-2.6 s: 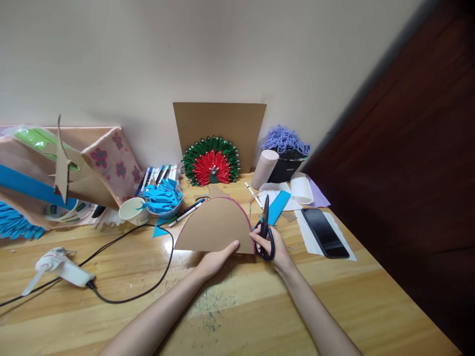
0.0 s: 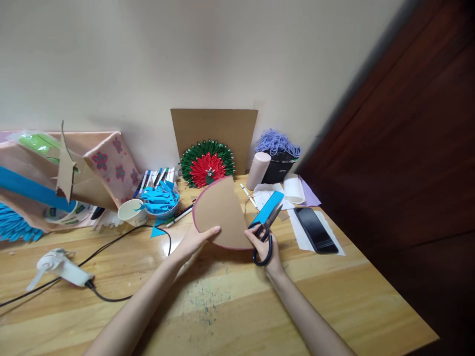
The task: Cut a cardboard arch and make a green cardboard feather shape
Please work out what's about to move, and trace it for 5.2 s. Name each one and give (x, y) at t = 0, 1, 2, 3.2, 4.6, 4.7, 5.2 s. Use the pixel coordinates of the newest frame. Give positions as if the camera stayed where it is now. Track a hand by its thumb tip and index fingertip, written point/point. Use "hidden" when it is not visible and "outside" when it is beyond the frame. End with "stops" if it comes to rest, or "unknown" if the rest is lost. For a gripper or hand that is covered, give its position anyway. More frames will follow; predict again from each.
cardboard arch with pink outline: (220, 215) (228, 218) (209, 218) (212, 220) (206, 223) (204, 222) (204, 218)
black scissors: (264, 236) (270, 233) (251, 247) hidden hidden (245, 251) (255, 243)
left hand: (220, 227)/(217, 212) (219, 232)/(218, 219) (214, 227)/(213, 216) (217, 230)/(217, 219) (204, 234)/(206, 219) (203, 233)/(204, 216) (222, 229)/(219, 225)
right hand: (247, 229)/(253, 232) (254, 225)/(263, 225) (255, 230)/(234, 247) unknown

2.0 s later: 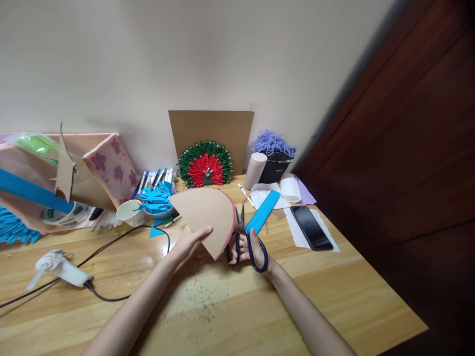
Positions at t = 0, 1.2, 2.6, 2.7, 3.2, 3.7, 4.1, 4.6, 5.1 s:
cardboard arch with pink outline: (207, 217) (210, 219) (204, 223) (202, 222) (203, 217) (198, 218) (203, 215) (211, 256) (224, 216)
black scissors: (246, 242) hidden hidden (242, 247) (250, 239) (245, 240) (249, 239) (254, 234) (264, 234)
left hand: (212, 226)/(211, 215) (215, 229)/(215, 218) (202, 233)/(204, 218) (201, 232)/(202, 216) (220, 228)/(217, 224) (219, 229)/(219, 249) (214, 226)/(214, 223) (205, 249)/(209, 242) (219, 224)/(216, 209)

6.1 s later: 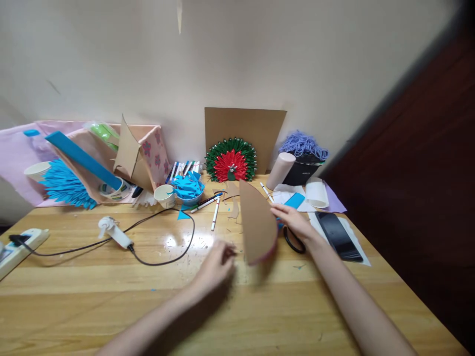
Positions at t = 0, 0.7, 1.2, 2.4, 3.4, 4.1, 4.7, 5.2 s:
cardboard arch with pink outline: (258, 223) (243, 236) (243, 236) (249, 218) (231, 191) (237, 195) (237, 198) (234, 195)
black scissors: (292, 237) (292, 237) (292, 237) (292, 237) (293, 227) (282, 239) stops
white marker with pink tip: (215, 213) (247, 243) (263, 264) hidden (221, 219) stops
left hand: (236, 254)/(236, 247) (225, 248)/(223, 251) (241, 273)/(242, 285) (231, 219)/(229, 215) (244, 203)/(244, 204) (252, 208)/(253, 214) (252, 211)/(254, 220) (249, 207)/(251, 218)
right hand: (268, 211)/(262, 209) (237, 240)/(235, 239) (244, 262)/(240, 261) (273, 231)/(277, 236) (295, 236)/(298, 230) (288, 236)/(259, 245) (283, 235)/(261, 246) (272, 237)/(264, 247)

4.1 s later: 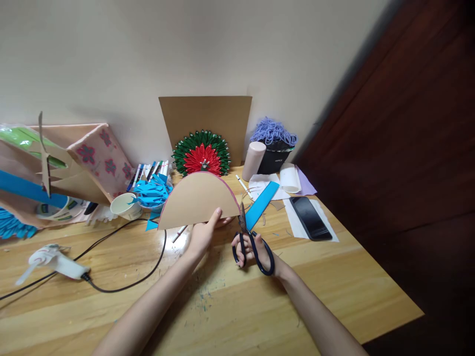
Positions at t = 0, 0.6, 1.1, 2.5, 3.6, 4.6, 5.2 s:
cardboard arch with pink outline: (199, 200) (199, 204) (195, 201) (204, 200) (212, 208) (218, 203) (222, 208)
left hand: (222, 209)/(225, 215) (222, 212)/(227, 220) (219, 208)/(223, 219) (222, 213)/(226, 225) (227, 224)/(226, 238) (223, 216)/(220, 222) (224, 218)/(220, 224)
right hand: (259, 234)/(234, 246) (254, 235)/(236, 247) (243, 238)/(240, 246) unknown

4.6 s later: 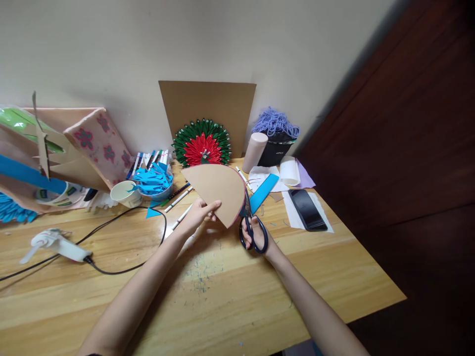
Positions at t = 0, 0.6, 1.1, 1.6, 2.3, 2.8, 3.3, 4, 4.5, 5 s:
cardboard arch with pink outline: (219, 191) (223, 196) (225, 199) (223, 201) (218, 200) (218, 203) (212, 185) (229, 195) (218, 206) (215, 206)
black scissors: hidden (252, 226) (254, 226) (254, 226) (253, 227) (253, 229) (261, 223) (272, 213) (265, 215) (267, 217)
left hand: (223, 204)/(220, 211) (224, 207)/(219, 213) (224, 211)/(219, 216) (218, 210)/(213, 213) (210, 210)/(207, 212) (207, 214)/(207, 211) (212, 203)/(212, 208) (215, 205)/(214, 203) (195, 221)/(195, 220) (191, 219)/(193, 219)

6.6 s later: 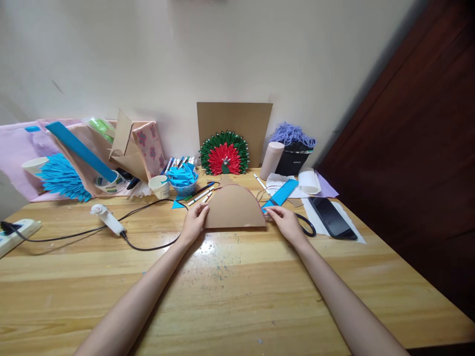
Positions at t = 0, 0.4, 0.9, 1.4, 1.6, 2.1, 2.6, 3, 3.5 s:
cardboard arch with pink outline: (235, 208) (234, 221) stops
white marker with pink tip: (206, 199) (206, 199) (206, 209) (232, 240) (255, 214) (215, 227) (216, 229) (215, 226) (217, 224)
left hand: (210, 207)/(213, 206) (200, 212)/(196, 210) (196, 216)/(195, 219) (216, 262)/(217, 273) (194, 232)/(197, 245) (203, 210)/(208, 216) stops
right hand: (269, 210)/(266, 210) (267, 221)/(268, 218) (258, 224)/(257, 226) (233, 238)/(227, 242) (249, 214)/(242, 212) (214, 230)/(216, 230) stops

